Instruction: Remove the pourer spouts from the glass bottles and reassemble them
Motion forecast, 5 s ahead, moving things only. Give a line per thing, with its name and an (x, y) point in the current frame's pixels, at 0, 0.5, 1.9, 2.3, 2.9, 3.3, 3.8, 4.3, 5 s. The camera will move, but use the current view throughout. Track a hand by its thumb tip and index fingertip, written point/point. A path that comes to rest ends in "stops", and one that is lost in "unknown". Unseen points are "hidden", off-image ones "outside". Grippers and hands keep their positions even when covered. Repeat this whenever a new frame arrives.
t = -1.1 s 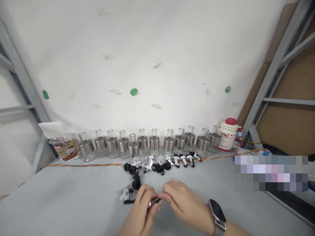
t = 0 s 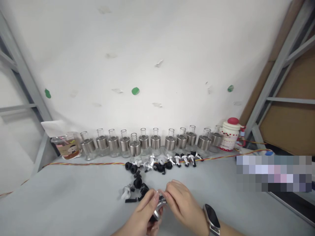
silver pourer spout with black lever: (157, 209) (151, 203) (152, 203) (153, 199) (156, 200) (157, 201) (155, 201) (153, 207) (140, 192)
left hand: (160, 191)/(160, 201) (153, 184)/(152, 192) (153, 188)/(158, 197) unknown
right hand: (165, 193)/(169, 205) (160, 204)/(154, 186) (165, 198)/(158, 194) (167, 196)/(159, 198) (166, 198)/(159, 204) (165, 198)/(160, 203) (164, 198)/(162, 205) (166, 200)/(163, 206) (165, 201)/(158, 191)

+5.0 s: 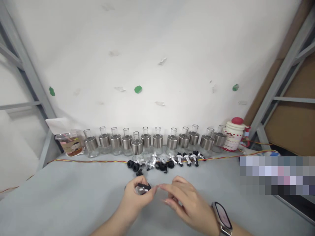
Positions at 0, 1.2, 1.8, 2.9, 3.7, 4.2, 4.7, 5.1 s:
silver pourer spout with black lever: (142, 189) (189, 154) hidden (193, 172) stops
silver pourer spout top: hidden hidden hidden (137, 191) (155, 187) (158, 188) stops
black spout stopper: (170, 165) (170, 165) (174, 167) (170, 172) (157, 197) (157, 197) (161, 189) (161, 189)
left hand: (157, 187)/(144, 192) (151, 183)/(146, 161) unknown
right hand: (167, 199)/(160, 189) (192, 150)/(190, 149) (176, 169)/(172, 164) (173, 166)/(172, 174) (161, 206)/(155, 198) (163, 204)/(155, 198) (166, 195)/(161, 190) (168, 197)/(162, 192)

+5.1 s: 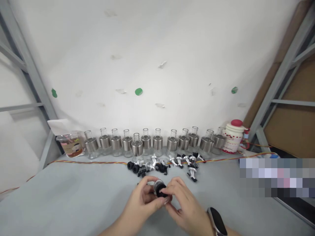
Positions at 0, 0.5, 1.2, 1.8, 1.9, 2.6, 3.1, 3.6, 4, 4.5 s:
black spout stopper: (161, 190) (159, 190) (157, 191) (153, 191) (154, 191) (158, 193) (158, 186) (160, 189) (160, 188) (161, 192)
left hand: (164, 200)/(160, 183) (164, 197)/(163, 184) (162, 195)/(162, 189) (161, 194)/(161, 186) (161, 194)/(161, 188) (165, 200)/(165, 190) (159, 188)/(163, 179) (156, 187)/(162, 180) (155, 189)/(160, 179) (162, 196)/(167, 184)
right hand: (168, 199)/(162, 193) (166, 200)/(159, 196) (163, 202)/(156, 185) (161, 205)/(156, 182) (160, 207)/(156, 182) (163, 201)/(158, 181) (164, 190)/(158, 181) (166, 189)/(161, 181) (164, 191)/(160, 181) (165, 198)/(161, 187)

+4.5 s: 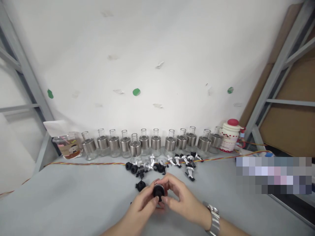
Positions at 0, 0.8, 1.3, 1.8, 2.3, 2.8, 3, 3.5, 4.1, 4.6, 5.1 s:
silver pourer spout top: (159, 189) (162, 194) hidden hidden hidden hidden (161, 201) (165, 207) (162, 210) (167, 229) (160, 205)
black spout stopper: (158, 192) (162, 196) (158, 195) (156, 199) (157, 199) (160, 202) (162, 194) (164, 198) (161, 199) (166, 217) (160, 195)
left hand: (160, 196)/(165, 184) (161, 199)/(168, 188) (156, 187)/(161, 188) (155, 190)/(160, 193) (155, 190)/(159, 195) (158, 194)/(162, 197) (159, 190)/(161, 192) (163, 210)/(160, 206) (161, 212)/(158, 209) (161, 226)/(159, 226) (158, 203)/(154, 204)
right hand: (163, 198)/(159, 187) (164, 191)/(161, 189) (160, 185)/(161, 196) (157, 189)/(159, 199) (157, 189)/(160, 200) (158, 187)/(162, 202) (160, 180)/(161, 197) (163, 180)/(163, 204) (169, 210)/(165, 211) (172, 219)/(176, 233) (169, 210)/(168, 208)

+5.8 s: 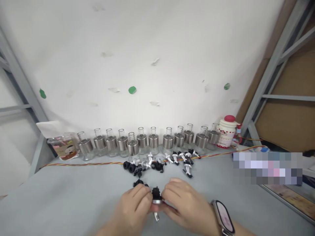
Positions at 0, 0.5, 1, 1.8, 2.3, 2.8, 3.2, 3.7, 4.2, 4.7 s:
silver pourer spout top: (157, 205) (157, 209) (159, 213) (139, 175) (145, 179) (148, 181) (155, 195) (153, 194) (124, 162) (134, 168)
black spout stopper: (156, 194) (156, 196) (160, 201) hidden hidden hidden hidden hidden hidden hidden
black spout lever: (147, 201) (147, 201) (147, 201) (147, 201) (147, 201) hidden hidden hidden (145, 202) (152, 193)
small metal spring: hidden hidden hidden hidden hidden (165, 162) (155, 187) (154, 189) hidden hidden
left hand: (153, 203)/(154, 203) (156, 211)/(154, 199) (154, 207)/(156, 208) (138, 167)/(142, 163) (144, 171)/(151, 171) (149, 175)/(153, 171) (161, 199)/(160, 198) (160, 194)/(159, 201) (130, 161)/(131, 154) (141, 168)/(139, 160)
right hand: (162, 202)/(166, 208) (160, 203)/(160, 202) (164, 209)/(167, 215) (170, 166)/(163, 161) (169, 166)/(165, 167) (171, 164)/(167, 164) (159, 184)/(156, 186) (157, 187)/(152, 192) (149, 209)/(143, 201) (155, 194)/(154, 197)

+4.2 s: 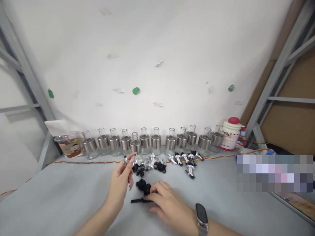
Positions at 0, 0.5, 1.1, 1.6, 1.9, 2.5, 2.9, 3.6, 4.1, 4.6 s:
silver pourer spout top: (128, 161) (137, 167) (144, 174) (146, 174) (146, 174) (150, 194) (153, 198) (154, 202) (154, 203) (150, 190)
black spout lever: (147, 201) (154, 192) (155, 186) (158, 187) (160, 176) (161, 188) (157, 194) (159, 191) (158, 192) (152, 179)
left hand: (134, 160)/(135, 153) (144, 167)/(142, 159) (156, 186)/(148, 165) (156, 183)/(149, 164) (149, 174)/(151, 172) (162, 198)/(157, 197) (161, 196)/(162, 202) (156, 184)/(160, 202) (154, 182)/(162, 207) (149, 175)/(155, 188)
right hand: (152, 208)/(146, 199) (157, 193)/(156, 196) (156, 192)/(157, 193) (160, 188)/(155, 187) (163, 179)/(165, 180) (168, 184)/(168, 190) (165, 189)/(167, 195) (161, 185)/(164, 190) (164, 184)/(164, 192) (165, 177)/(164, 181)

